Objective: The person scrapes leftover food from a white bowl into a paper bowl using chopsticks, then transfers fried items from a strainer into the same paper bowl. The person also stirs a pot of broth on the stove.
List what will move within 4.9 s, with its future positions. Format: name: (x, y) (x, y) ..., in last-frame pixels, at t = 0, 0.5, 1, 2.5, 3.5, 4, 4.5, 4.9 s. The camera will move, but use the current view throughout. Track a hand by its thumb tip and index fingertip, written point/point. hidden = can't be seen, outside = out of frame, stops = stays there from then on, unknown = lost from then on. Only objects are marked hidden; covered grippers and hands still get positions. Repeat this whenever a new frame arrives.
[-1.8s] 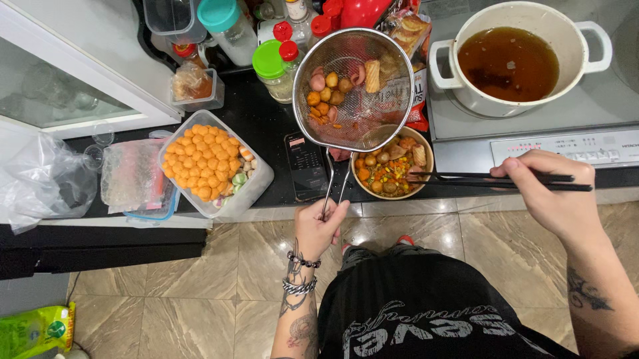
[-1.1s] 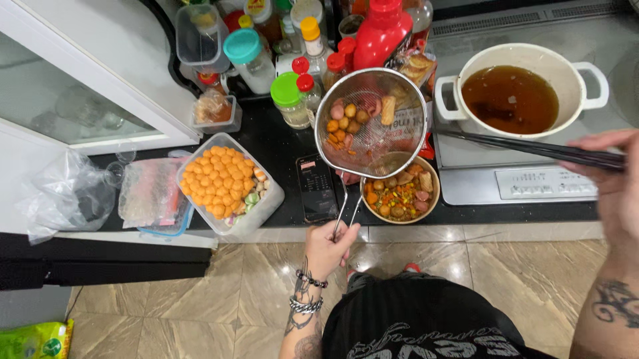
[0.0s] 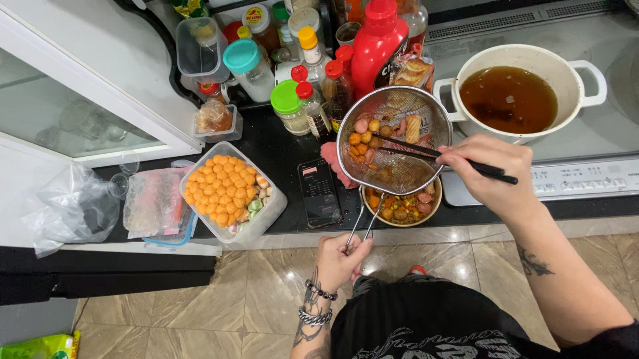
metal mesh strainer: (393, 142) (391, 142) (384, 141) (346, 138) (357, 141) (373, 145) stops
pair of black chopsticks: (444, 159) (446, 159) (435, 163) (526, 185) (519, 151) (430, 147) (437, 145) (441, 152)
brown fried ball: (385, 132) (385, 132) (385, 132) (385, 132) (385, 132) (363, 137) stops
brown fried ball: (375, 142) (375, 146) (368, 146) (408, 182) (405, 179) hidden hidden hidden
left hand: (370, 241)/(362, 257) (370, 242)/(362, 259) (366, 243)/(359, 260) (346, 243)/(343, 260) (352, 242)/(347, 259) (362, 245)/(356, 262) stops
right hand: (450, 151)/(448, 153) (443, 155)/(446, 155) (436, 172)/(434, 163) (547, 164)/(533, 182) (573, 134)/(542, 155) (432, 143)/(431, 142) (447, 129)/(443, 137) (445, 141)/(442, 147)

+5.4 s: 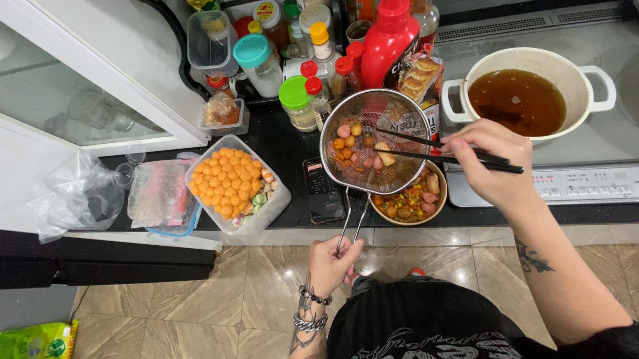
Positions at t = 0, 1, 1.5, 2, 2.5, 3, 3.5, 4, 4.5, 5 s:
metal mesh strainer: (375, 144) (346, 137) (346, 133) (351, 134) (356, 135) (366, 136) (376, 139) (370, 136) (377, 136) (364, 132)
pair of black chopsticks: (447, 154) (532, 172) (476, 197) (497, 191) (488, 191) (477, 149) (426, 138) (443, 135) (439, 147) (516, 148)
brown fried ball: (368, 142) (425, 156) (398, 194) (399, 190) (399, 190) hidden hidden hidden hidden hidden
golden fried ball: (356, 129) (356, 129) (356, 129) (356, 129) (356, 129) (356, 129) (356, 126) (366, 148) (371, 148) (403, 137)
left hand: (361, 243)/(354, 260) (345, 240)/(341, 258) (345, 238)/(341, 255) (348, 238)/(344, 255) (350, 238)/(345, 255) (355, 236)/(349, 253) stops
right hand: (452, 141)/(448, 147) (581, 155)/(554, 171) (497, 176)/(485, 188) (527, 170)/(509, 187) (517, 169)/(501, 184) (510, 135)/(489, 150) (423, 139)/(426, 133) (447, 127)/(444, 126) (437, 133)/(438, 135) (563, 125)/(541, 144)

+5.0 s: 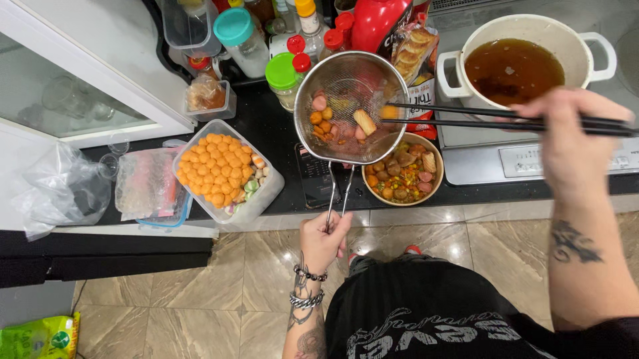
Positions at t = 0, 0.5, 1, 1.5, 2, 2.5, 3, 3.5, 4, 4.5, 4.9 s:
metal mesh strainer: (350, 110) (347, 112) (344, 113) (345, 114) (346, 113) (346, 114) (351, 115) (362, 118) (360, 116) (363, 114) (364, 110)
pair of black chopsticks: (504, 120) (494, 173) (460, 182) (481, 180) (463, 181) (455, 183) (489, 137) (413, 140) (416, 142) (465, 138) (524, 184)
golden fried ball: (389, 113) (408, 169) (384, 182) (377, 185) (377, 185) (377, 185) hidden hidden hidden hidden hidden
pink sausage slice: hidden hidden hidden hidden hidden hidden (355, 136) (355, 136) (351, 139) (361, 128) (417, 189)
right hand: (551, 93)/(528, 114) (524, 153)/(510, 171) (480, 166)/(472, 175) (506, 157)/(495, 175) (480, 164)/(473, 174) (473, 167)/(466, 177) (521, 118)/(505, 138) (411, 137)/(414, 132) (416, 137)/(414, 132) (485, 132)/(482, 140) (522, 177)/(515, 183)

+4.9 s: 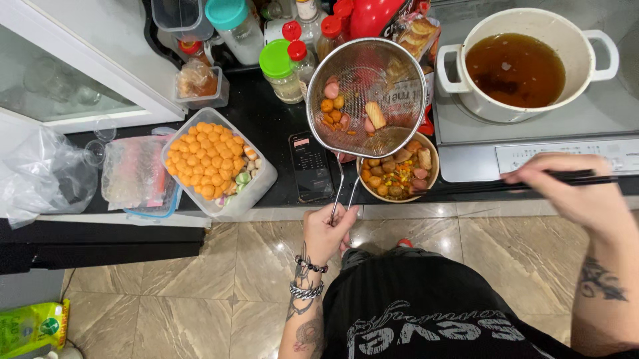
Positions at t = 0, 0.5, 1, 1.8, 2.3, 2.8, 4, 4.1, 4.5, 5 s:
metal mesh strainer: (366, 100) (372, 106) (376, 103) (369, 97) (367, 92) (375, 95) (373, 92) (368, 92) (369, 93) (380, 98)
pair of black chopsticks: (529, 182) (512, 139) (449, 145) (475, 138) (531, 185) (513, 146) (534, 139) (539, 159) (512, 178) (474, 111)
pink sausage slice: (369, 126) (369, 126) (373, 124) (372, 117) (414, 188) (414, 188) hidden hidden hidden hidden
pink sausage slice: hidden hidden hidden hidden hidden (351, 115) (415, 134) (423, 156) (415, 183) (416, 181)
right hand: (528, 175)/(520, 181) (543, 133)/(519, 144) (453, 133)/(447, 137) (502, 127)/(487, 134) (544, 169)/(531, 178) (575, 122)/(547, 145) (601, 123)/(578, 139) (595, 139)/(576, 155) (541, 157)/(524, 168) (506, 98)/(486, 108)

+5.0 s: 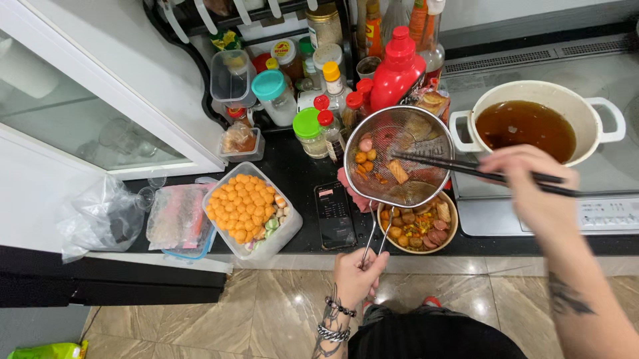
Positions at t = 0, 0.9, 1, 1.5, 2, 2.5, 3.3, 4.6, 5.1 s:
metal mesh strainer: (398, 159) (405, 154) (408, 154) (411, 159) (419, 166) (385, 155) (393, 155) (372, 156) (396, 156)
pair of black chopsticks: (484, 173) (443, 179) (447, 179) (444, 186) (444, 192) (460, 186) (474, 186) (509, 246) (477, 186)
golden fried ball: (371, 155) (371, 155) (377, 159) (380, 162) (386, 165) (399, 167) (405, 166) (414, 234) (411, 231)
left hand: (386, 255)/(378, 273) (392, 259)/(383, 278) (392, 259)/(383, 278) (394, 261)/(383, 278) (396, 265)/(381, 281) (380, 252)/(372, 272) (385, 255)/(377, 274) (373, 255)/(366, 274) (384, 254)/(377, 272)
right hand: (513, 163)/(495, 171) (451, 173)/(449, 176) (454, 173)/(452, 177) (446, 183)/(446, 180) (442, 191)/(443, 186) (464, 176)/(463, 177) (482, 174)/(477, 181) (525, 236)/(517, 241) (497, 176)/(483, 185)

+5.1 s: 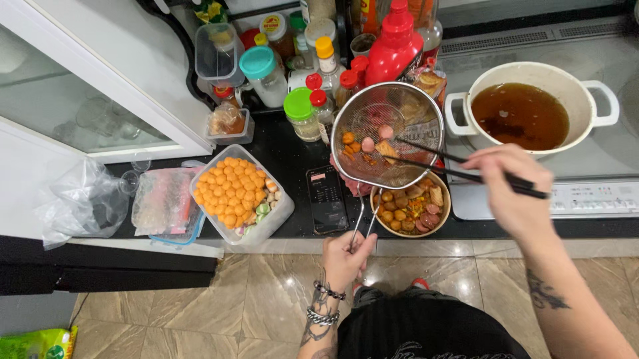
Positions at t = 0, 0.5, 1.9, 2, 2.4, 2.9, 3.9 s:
metal mesh strainer: (387, 138) (372, 135) (370, 138) (372, 139) (396, 146) (395, 147) (388, 143)
pair of black chopsticks: (467, 169) (536, 174) (527, 238) (537, 237) (481, 182) (459, 182) (507, 191)
ridged rectangular fried cake: (387, 152) (431, 141) (440, 205) stops
pink sausage slice: (367, 145) (367, 145) (367, 145) (367, 145) (367, 145) (384, 166) (403, 158)
left hand: (373, 237)/(365, 254) (369, 237)/(362, 256) (367, 240)/(360, 259) (368, 241)/(362, 259) (377, 247)/(368, 261) stops
right hand: (488, 158)/(474, 167) (593, 168)/(560, 182) (553, 221)/(535, 229) (572, 220)/(547, 228) (509, 167)/(490, 178) (481, 168)/(467, 174) (561, 186)/(539, 196)

